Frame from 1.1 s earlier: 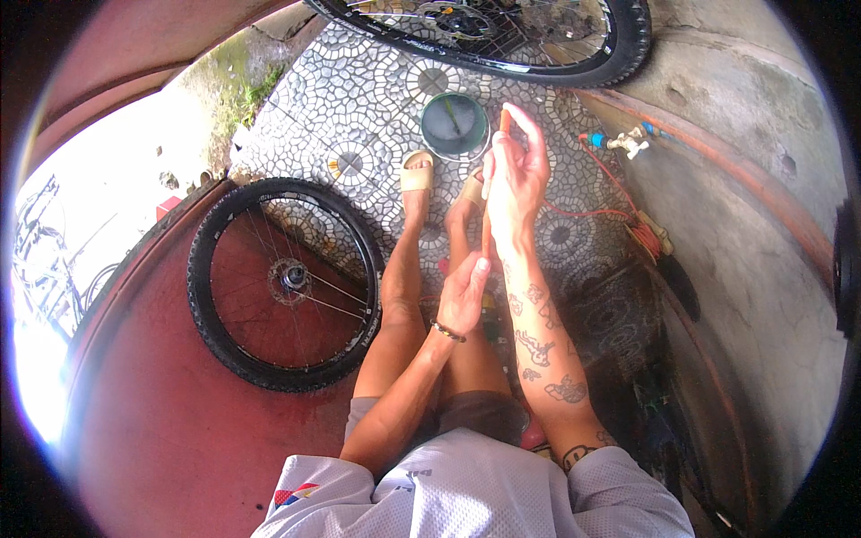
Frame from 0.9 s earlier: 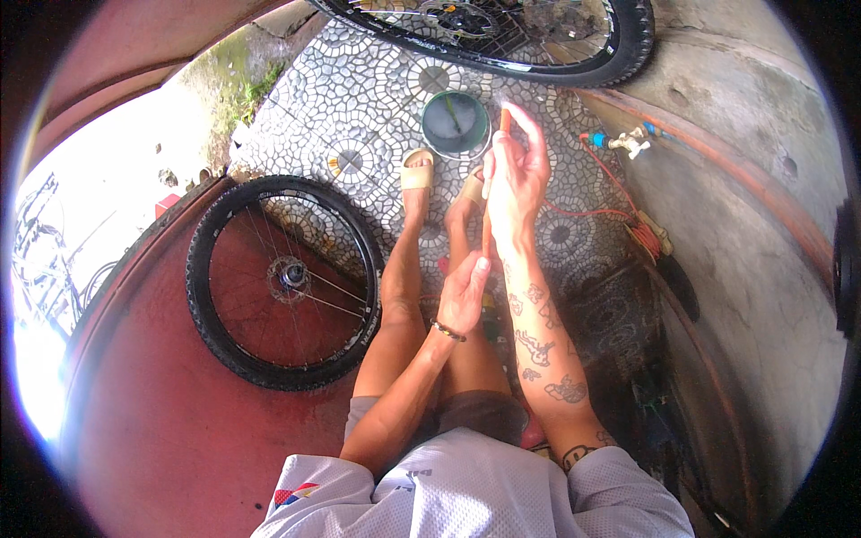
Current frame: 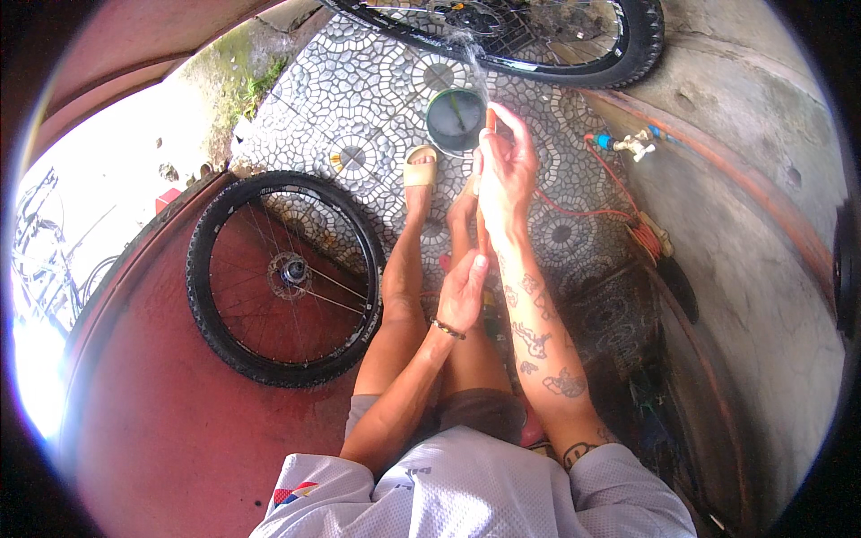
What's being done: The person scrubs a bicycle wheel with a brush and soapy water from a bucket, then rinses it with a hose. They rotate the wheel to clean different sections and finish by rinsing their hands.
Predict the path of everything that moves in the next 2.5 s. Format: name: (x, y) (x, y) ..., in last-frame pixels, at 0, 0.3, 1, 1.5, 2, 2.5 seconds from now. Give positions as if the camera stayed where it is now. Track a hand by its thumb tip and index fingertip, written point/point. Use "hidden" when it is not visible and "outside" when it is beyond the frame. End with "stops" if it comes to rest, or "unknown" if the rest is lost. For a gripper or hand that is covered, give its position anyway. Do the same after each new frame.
orange water hose: (483, 222) (480, 222) (489, 220) (469, 235) (474, 127) (603, 167)
left hand: (481, 258)/(491, 257) (481, 254)/(493, 252) (482, 258)/(491, 259) (464, 26)/(467, 50) (458, 120)/(474, 131) (597, 176)/(593, 187)
right hand: (482, 132)/(491, 109) (474, 128)/(481, 102) (502, 129)/(510, 104) (465, 177)/(472, 143) (484, 66)/(480, 55) (598, 110)/(602, 104)

